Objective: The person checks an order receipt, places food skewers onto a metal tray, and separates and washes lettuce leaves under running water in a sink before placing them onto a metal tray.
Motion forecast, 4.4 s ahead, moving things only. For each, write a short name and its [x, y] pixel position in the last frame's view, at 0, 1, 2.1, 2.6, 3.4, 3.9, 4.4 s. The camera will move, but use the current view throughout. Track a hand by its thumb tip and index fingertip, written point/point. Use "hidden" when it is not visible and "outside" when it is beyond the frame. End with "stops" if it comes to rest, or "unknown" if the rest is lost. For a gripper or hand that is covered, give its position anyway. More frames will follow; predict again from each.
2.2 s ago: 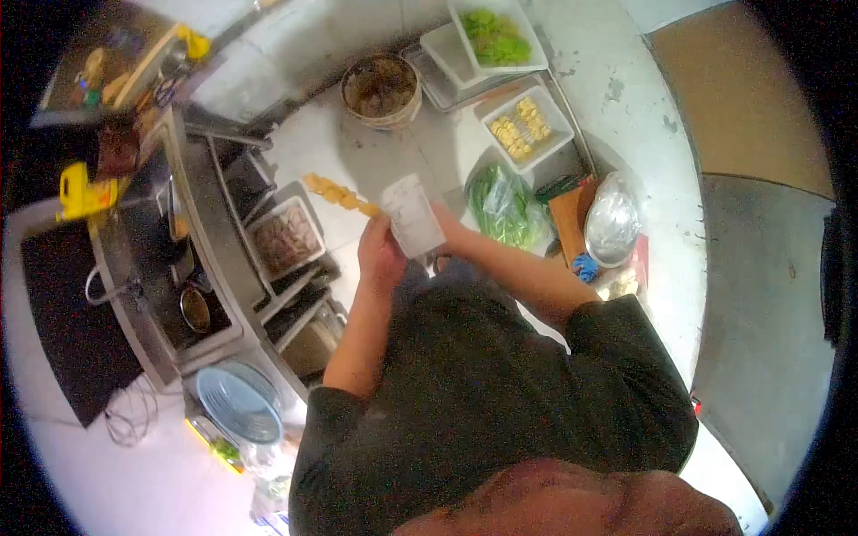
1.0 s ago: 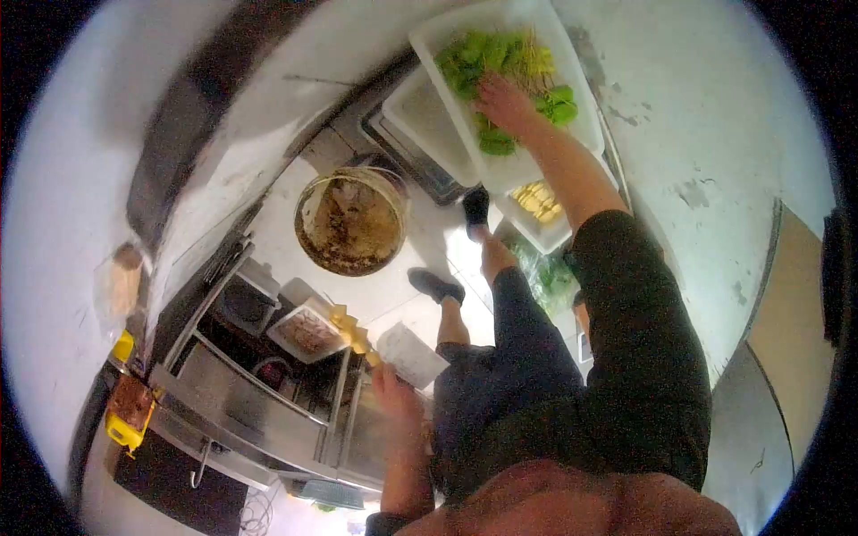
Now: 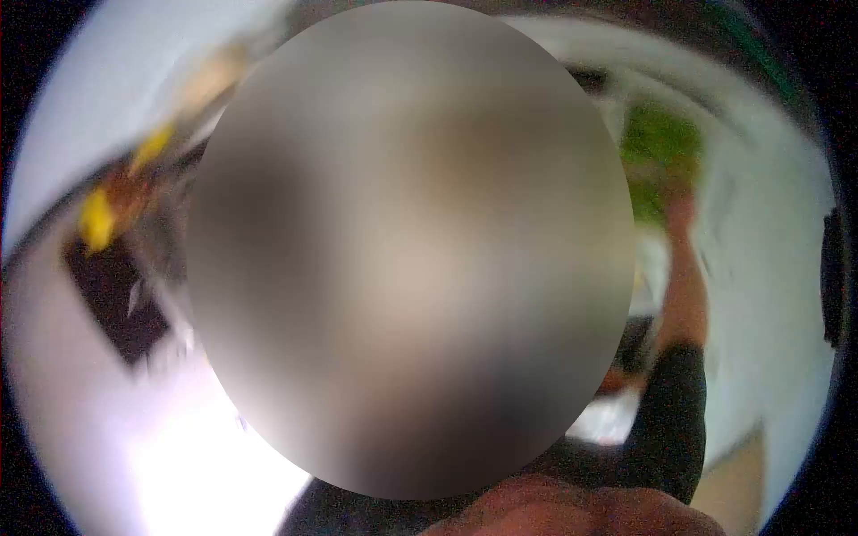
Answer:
white paper order receipt: [387, 356] [298, 400] [343, 484] [357, 491] [390, 505] [405, 508] [399, 514]
yellow tofu cube skewers: [347, 321] [271, 389] [354, 494] [368, 502] [404, 514] [419, 517] [408, 523]
green pepper skewers: hidden hidden [315, 474] [333, 485] [363, 492] [380, 500] [370, 502]
left hand: [436, 313]/[441, 308] [295, 407]/[299, 398] [352, 489]/[351, 487] [365, 496]/[363, 495] [398, 509]/[396, 507] [412, 511]/[411, 510] [404, 518]/[403, 517]
right hand: [665, 196]/[670, 181] [550, 279]/[573, 264] [320, 471]/[318, 467] [333, 481]/[333, 477] [358, 487]/[357, 483] [373, 495]/[373, 491] [366, 499]/[365, 497]

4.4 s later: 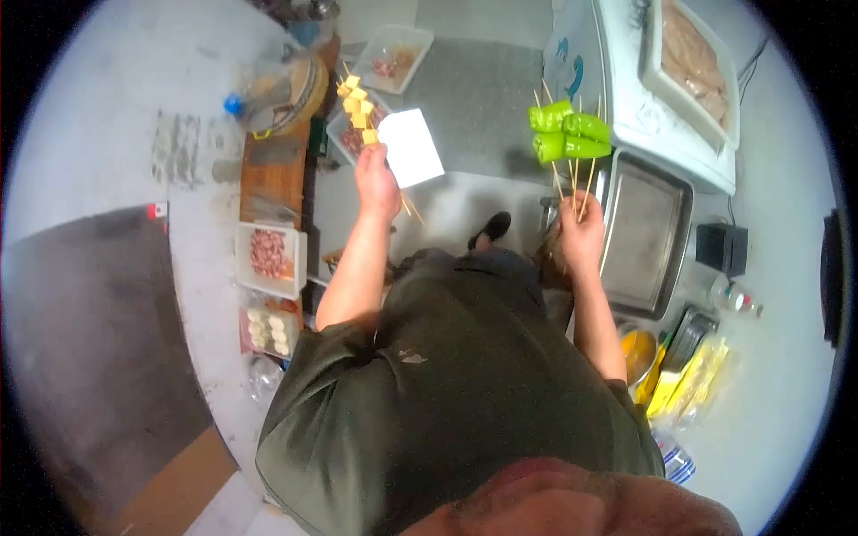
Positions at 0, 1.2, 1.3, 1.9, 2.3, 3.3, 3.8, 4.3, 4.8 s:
white paper order receipt: [410, 147] outside outside outside outside outside outside outside outside
yellow tofu cube skewers: [358, 107] outside outside outside outside outside outside outside outside
green pepper skewers: [570, 133] outside hidden hidden hidden outside outside outside hidden
left hand: [380, 144]/[387, 143] outside outside outside outside outside outside outside outside
right hand: [564, 202]/[572, 195] outside outside unknown

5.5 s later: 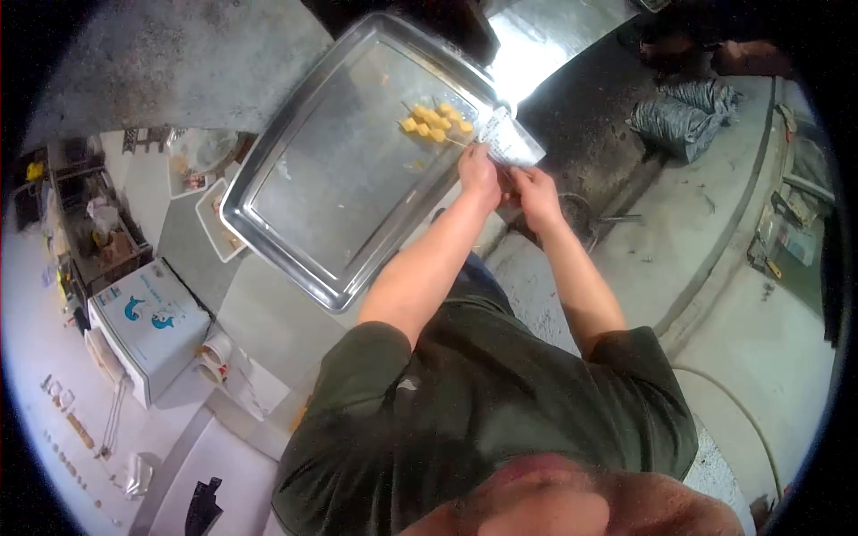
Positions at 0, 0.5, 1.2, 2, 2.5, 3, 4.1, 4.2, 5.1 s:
white paper order receipt: [509, 139] [466, 170] [294, 288] [225, 382] [186, 359] [168, 351] stops
left hand: [487, 137]/[491, 131] [443, 165]/[453, 164] [276, 294]/[282, 293] [222, 389]/[225, 386] [181, 367]/[183, 363] stops
right hand: [514, 168]/[505, 172] [522, 151]/[517, 152] [526, 180]/[530, 184] [241, 368]/[245, 357] [186, 353]/[191, 349] [168, 347]/[172, 344] stops

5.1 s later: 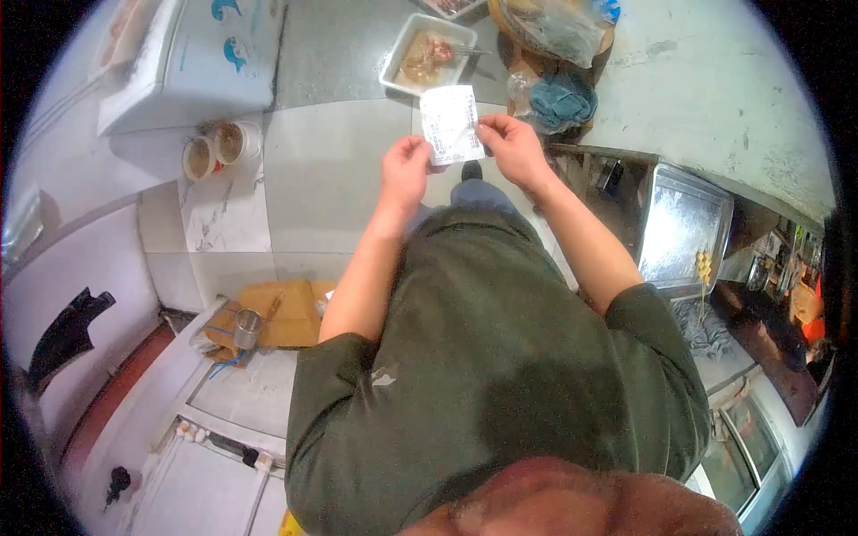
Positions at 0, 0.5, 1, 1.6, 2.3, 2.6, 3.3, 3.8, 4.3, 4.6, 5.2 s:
white paper order receipt: [452, 125] [451, 120] [448, 120] [436, 114] [369, 93] [324, 57] outside outside hidden hidden outside
left hand: [428, 144]/[435, 144] [425, 140]/[433, 140] [422, 141]/[428, 141] [398, 144]/[405, 144] [307, 123]/[316, 123] [260, 60]/[269, 62] outside outside unknown
right hand: [479, 129]/[475, 127] [478, 124]/[475, 124] [473, 124]/[470, 124] [447, 120]/[446, 118] [338, 90]/[346, 89] [293, 27]/[297, 30] outside outside outside unknown

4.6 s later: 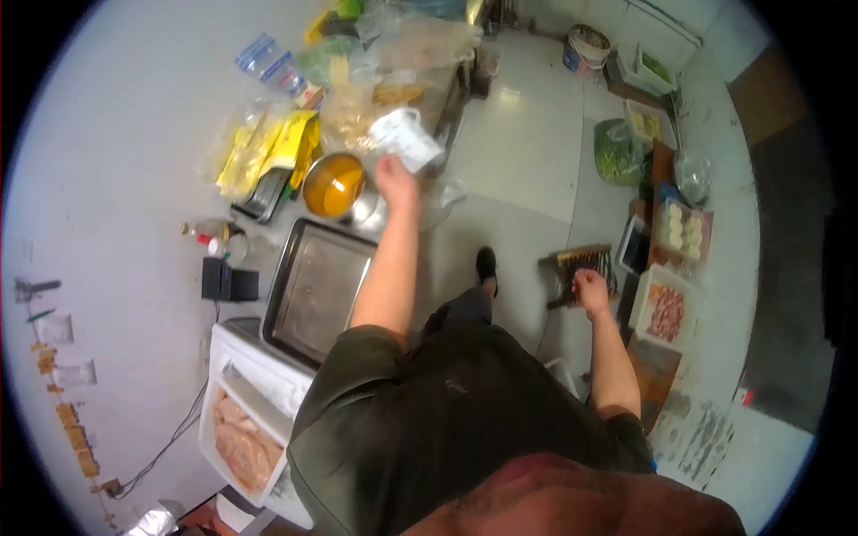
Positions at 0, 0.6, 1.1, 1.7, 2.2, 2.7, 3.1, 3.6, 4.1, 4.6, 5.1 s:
white paper order receipt: [406, 138] [373, 171] [374, 171] [388, 183] stops
small head of lettuce: [349, 7] [349, 7] [349, 7] [349, 7] [349, 7] [349, 7] [349, 7] [346, 17] outside outside [403, 34]
left hand: [393, 159]/[397, 158] [389, 137]/[374, 160] [396, 120]/[377, 138] [404, 59]/[397, 66] [458, 69]/[462, 81] [422, 47]/[421, 58] [442, 60]/[445, 72] [495, 89]/[500, 95] [463, 76]/[468, 83] [462, 75]/[466, 85] [453, 72]/[456, 81]
right hand: [580, 277]/[576, 278] [614, 220]/[616, 226] [586, 80]/[587, 83] outside outside outside outside [338, 10]/[339, 11] outside outside [404, 22]/[388, 25]

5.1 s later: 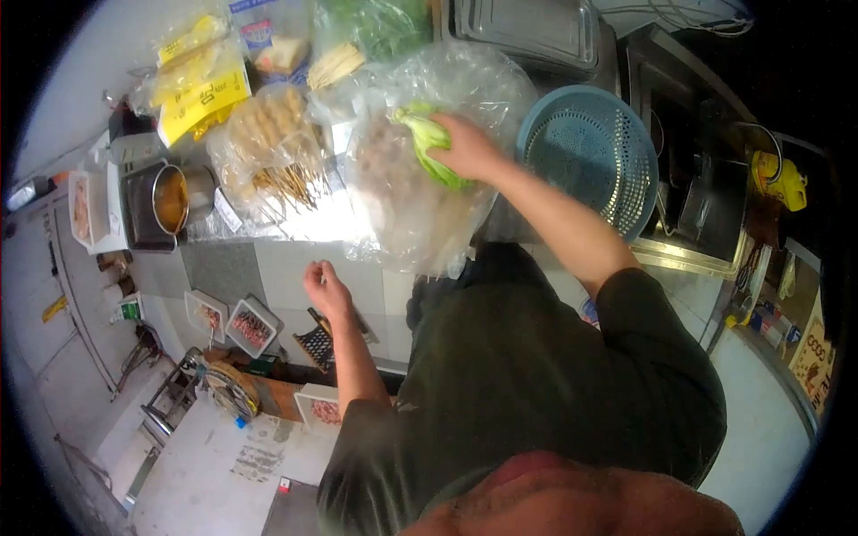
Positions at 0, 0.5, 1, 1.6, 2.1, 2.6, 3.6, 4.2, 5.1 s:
bunch of enoki mushrooms: [335, 66] [335, 66] [323, 70] [308, 80] [336, 125] stops
plastic bag of lettuce leaves: [374, 27] [374, 27] [374, 27] [374, 27] [359, 21] [349, 22] [374, 19] [369, 18] [366, 22]
left hand: [326, 265]/[323, 267] [323, 287]/[323, 289] [314, 289]/[313, 290] [322, 299]/[322, 301] [311, 274]/[309, 274] [346, 72]/[347, 64] [335, 48]/[334, 40] [338, 35]/[336, 32] [330, 21]/[321, 29]
right hand: [433, 154]/[434, 118] [420, 79]/[414, 54] [350, 58]/[340, 49] [335, 82]/[333, 72] [367, 57]/[365, 52] [409, 21]/[400, 16] [400, 17]/outside [394, 13]/outside [384, 10]/outside

